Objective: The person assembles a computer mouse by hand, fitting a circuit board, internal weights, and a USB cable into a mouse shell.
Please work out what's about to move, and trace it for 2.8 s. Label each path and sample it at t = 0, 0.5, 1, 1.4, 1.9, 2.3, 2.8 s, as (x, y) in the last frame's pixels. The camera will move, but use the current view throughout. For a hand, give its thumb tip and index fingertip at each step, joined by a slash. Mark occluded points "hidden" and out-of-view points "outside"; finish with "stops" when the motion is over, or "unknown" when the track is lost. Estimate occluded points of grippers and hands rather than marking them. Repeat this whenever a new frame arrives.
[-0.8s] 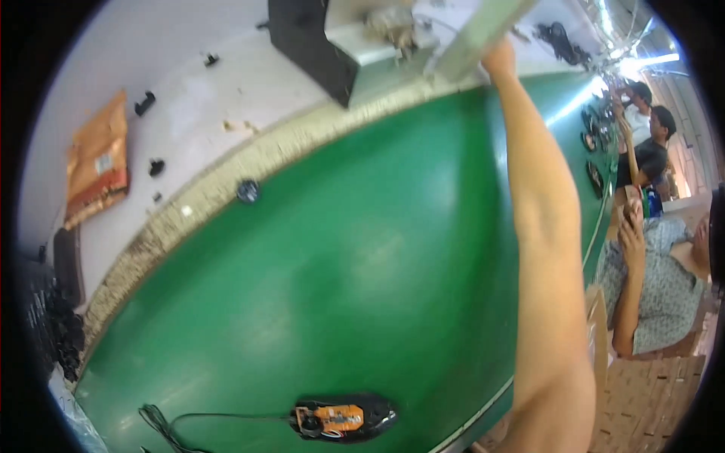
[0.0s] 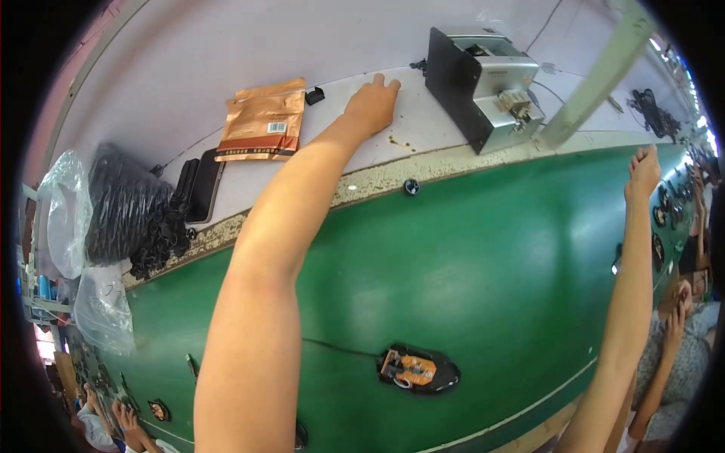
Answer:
open black mouse shell with circuit board and cable: (299, 435) (299, 435) (284, 427) (281, 424) (271, 427) (276, 426) (278, 429)
black scroll wheel: (411, 187) (374, 298) (338, 393) (314, 392) (279, 402) (256, 420) (265, 415)
left hand: (386, 105)/(387, 92) (202, 322)/(209, 315) (269, 409)/(268, 393) (277, 404)/(268, 384) (269, 411)/(259, 397) (274, 416)/(265, 399) (276, 417)/(265, 398)
right hand: (649, 145)/(641, 152) (399, 168)/(420, 159) (326, 380)/(336, 370) (317, 386)/(324, 376) (298, 399)/(285, 383) (275, 418)/(260, 405) (285, 416)/(273, 403)

